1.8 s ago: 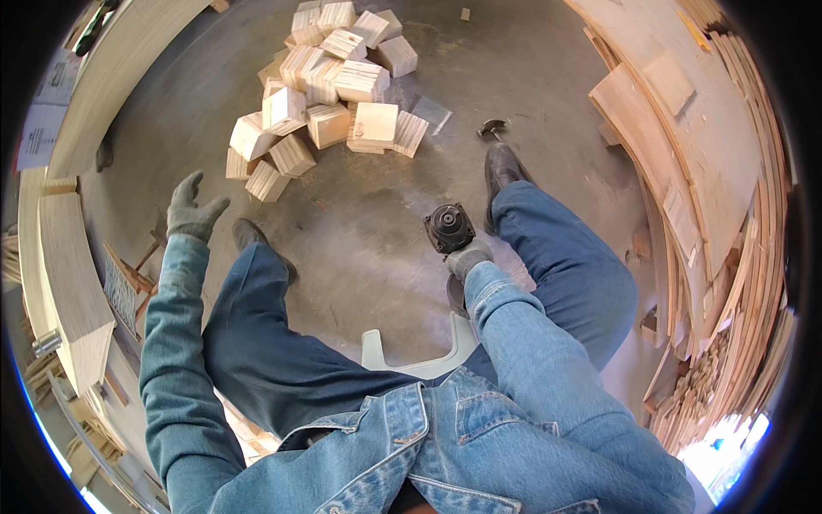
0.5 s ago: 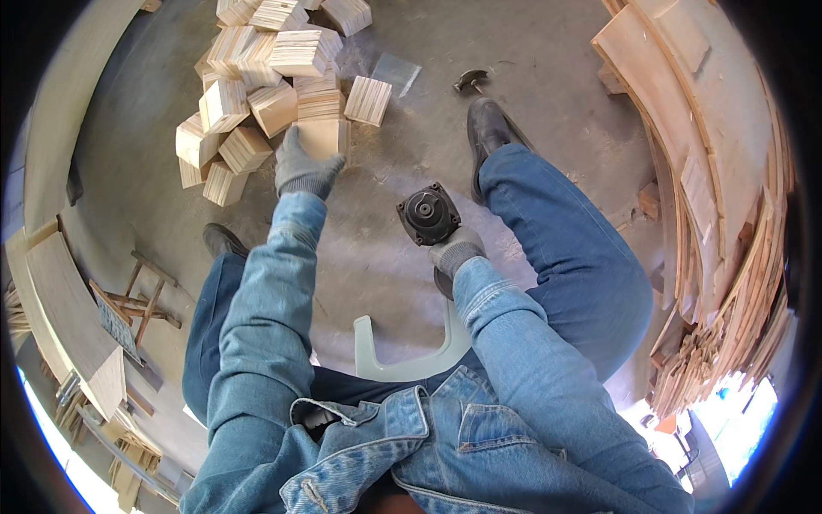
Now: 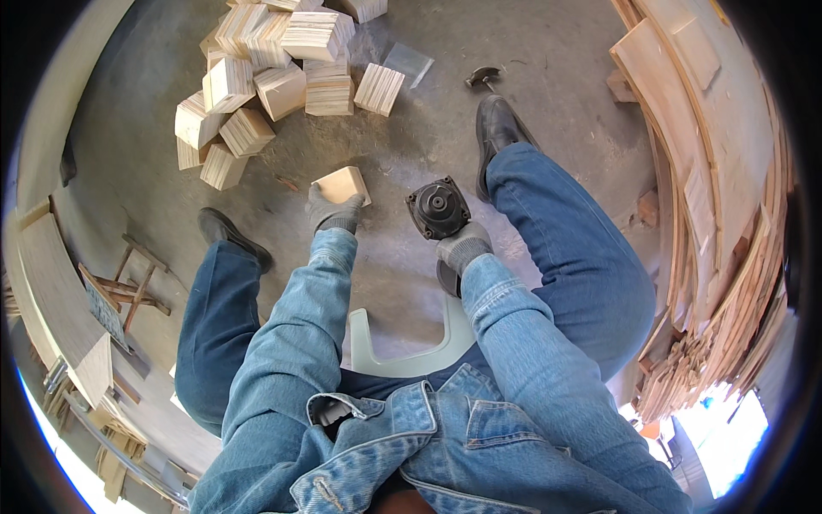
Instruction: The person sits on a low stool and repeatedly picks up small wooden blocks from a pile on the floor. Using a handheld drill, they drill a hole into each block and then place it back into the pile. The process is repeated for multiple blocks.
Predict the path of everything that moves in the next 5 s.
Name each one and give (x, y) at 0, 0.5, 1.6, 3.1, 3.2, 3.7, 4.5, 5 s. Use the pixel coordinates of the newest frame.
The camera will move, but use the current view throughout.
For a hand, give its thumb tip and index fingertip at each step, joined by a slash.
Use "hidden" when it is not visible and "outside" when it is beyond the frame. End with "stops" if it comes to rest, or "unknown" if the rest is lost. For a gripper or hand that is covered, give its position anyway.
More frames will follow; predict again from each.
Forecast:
small plywood block: (342, 189) (336, 200) (336, 200) (336, 200) (336, 200) (336, 200) (339, 210) (354, 231)
left hand: (352, 200)/(308, 190) (318, 199)/(295, 195) (194, 284)/(165, 255) (219, 280)/(194, 244) (228, 273)/(206, 239) (299, 243)/(287, 207) (339, 229)/(333, 194) (353, 252)/(341, 210)
right hand: (437, 244)/(438, 235) (436, 243)/(439, 229) (432, 242)/(435, 237) (445, 239)/(449, 226) (444, 231)/(447, 219) (440, 230)/(440, 219) (446, 241)/(446, 228) (448, 243)/(451, 230)

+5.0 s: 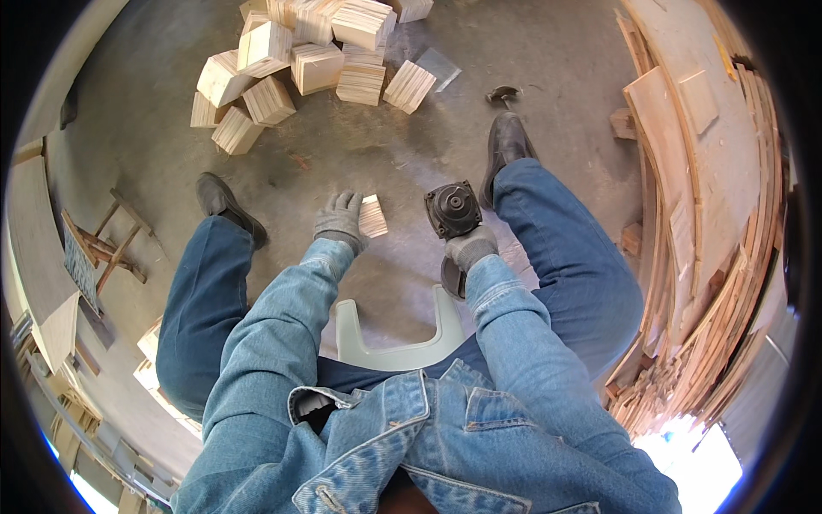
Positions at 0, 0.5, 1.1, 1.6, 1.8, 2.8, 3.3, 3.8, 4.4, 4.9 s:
black and yellow handheld power tool: (452, 213) (454, 213) (455, 213) (451, 200) (458, 207) (428, 191) (424, 190) (458, 189) (454, 211) (461, 210)
small plywood block: (366, 216) (365, 189) (378, 183) stops
left hand: (360, 237)/(357, 193) (360, 208)/(355, 169) (375, 226)/(372, 193) (321, 194)/(307, 162) (218, 197)/(197, 157) (202, 231)/(184, 194) (207, 231)/(188, 194) (206, 232)/(187, 194) (230, 234)/(219, 197) (315, 219)/(310, 175)
right hand: (453, 246)/(457, 234) (454, 247)/(458, 236) (454, 244)/(452, 233) (451, 234)/(453, 223) (448, 242)/(449, 230) (419, 229)/(424, 215) (415, 230)/(420, 211) (446, 227)/(451, 221) (450, 241)/(452, 241) (455, 243)/(457, 242)

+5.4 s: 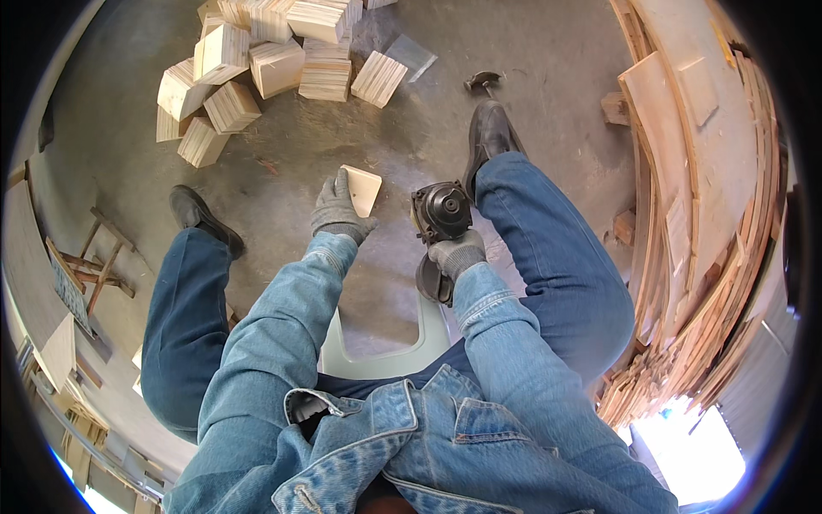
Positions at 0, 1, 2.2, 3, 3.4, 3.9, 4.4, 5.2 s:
black and yellow handheld power tool: (441, 215) (439, 203) (440, 203) (423, 201) (416, 211) (415, 226) (423, 224) (431, 222)
small plywood block: (360, 191) (161, 180) (206, 383) hidden hidden hidden hidden hidden
small plywood block: (378, 78) (378, 78) (378, 78) (378, 78) (378, 78) (383, 77) (393, 108) (236, 185)
left hand: (371, 221)/(339, 168) (183, 212)/(129, 160) (214, 381)/(196, 386) (165, 191)/(147, 153) (337, 132)/(318, 77) (385, 105)/(369, 58) (383, 134)/(377, 88) (249, 190)/(207, 190)
right hand: (436, 251)/(437, 245) (437, 235)/(440, 234) (435, 237)/(439, 233) (419, 238)/(428, 226) (421, 247)/(426, 236) (425, 259)/(424, 246) stops

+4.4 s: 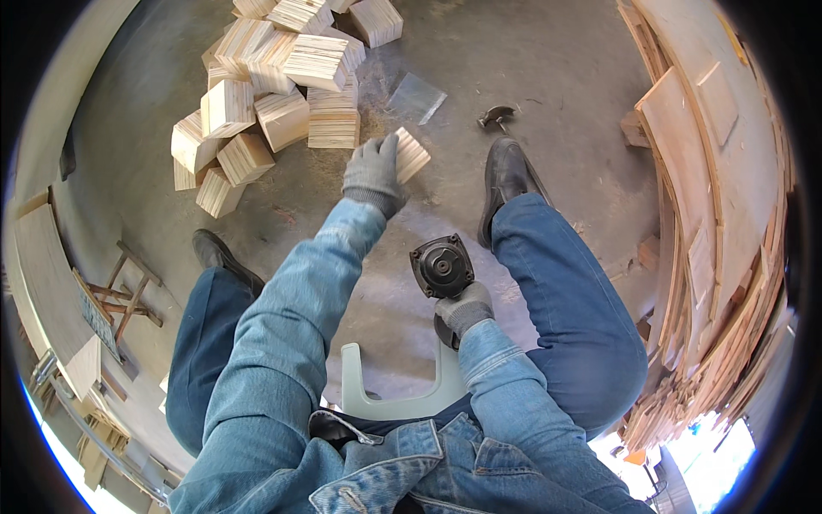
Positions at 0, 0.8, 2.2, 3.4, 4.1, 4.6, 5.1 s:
black and yellow handheld power tool: (442, 269) (449, 269) (452, 269) (452, 269) (445, 265) (460, 264) (450, 263)
small plywood block: (405, 155) (256, 230) (431, 162) (423, 170) (303, 252) (435, 175) (332, 207)
left hand: (396, 183)/(388, 135) (269, 235)/(228, 233) (440, 186)/(406, 142) (425, 192)/(391, 154) (321, 255)/(278, 250) (443, 204)/(410, 159) (328, 221)/(320, 207)

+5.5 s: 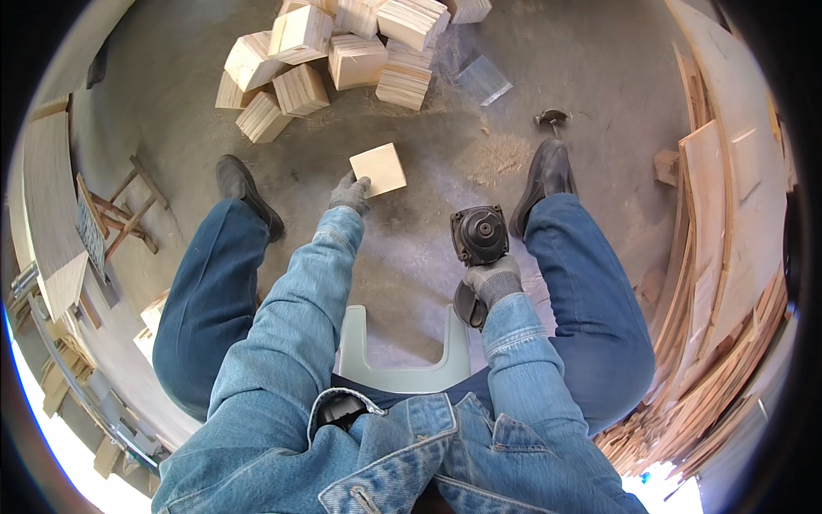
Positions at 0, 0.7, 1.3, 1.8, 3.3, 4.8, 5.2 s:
black and yellow handheld power tool: (479, 238) (473, 230) (420, 189) (450, 196) (476, 239) (471, 230) (463, 230)
left hand: (367, 178)/(355, 171) (134, 238)/(121, 193) (178, 240)/(150, 190) (186, 237)/(162, 189) (379, 186)/(364, 149) (364, 195)/(353, 165) (205, 177)/(185, 131)
right hand: (468, 274)/(470, 266) (462, 270)/(464, 267) (411, 234)/(417, 224) (439, 237)/(444, 228) (464, 276)/(466, 269) (462, 269)/(466, 267) (456, 270)/(459, 262)

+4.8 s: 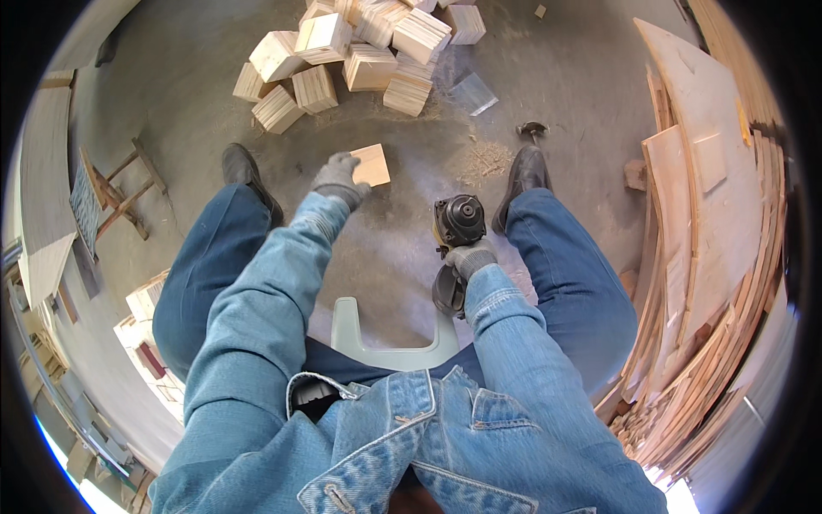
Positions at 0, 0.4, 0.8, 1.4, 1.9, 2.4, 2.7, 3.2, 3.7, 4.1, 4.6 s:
black and yellow handheld power tool: (459, 225) (453, 222) (439, 207) (409, 172) (447, 210) (447, 223) (443, 228) (450, 236) (460, 233) (454, 221) (450, 223)
small plywood block: (370, 166) (370, 166) (370, 166) (370, 166) (370, 166) (370, 166) (370, 166) (371, 167) (373, 182) (305, 98) (144, 287)
left hand: (366, 186)/(356, 160) (260, 122)/(246, 84) (163, 161)/(150, 133) (182, 178)/(171, 139) (219, 163)/(204, 127) (292, 171)/(284, 136) (331, 191)/(327, 152) (362, 190)/(356, 144) (372, 197)/(355, 175) (298, 128)/(269, 87) (153, 299)/(128, 288)
right hand: (450, 260)/(453, 259) (445, 259)/(448, 252) (430, 244)/(431, 240) (409, 204)/(413, 198) (441, 245)/(446, 232) (441, 253)/(450, 233) (443, 257)/(448, 242) (443, 265)/(446, 254) (450, 258)/(452, 249) stops

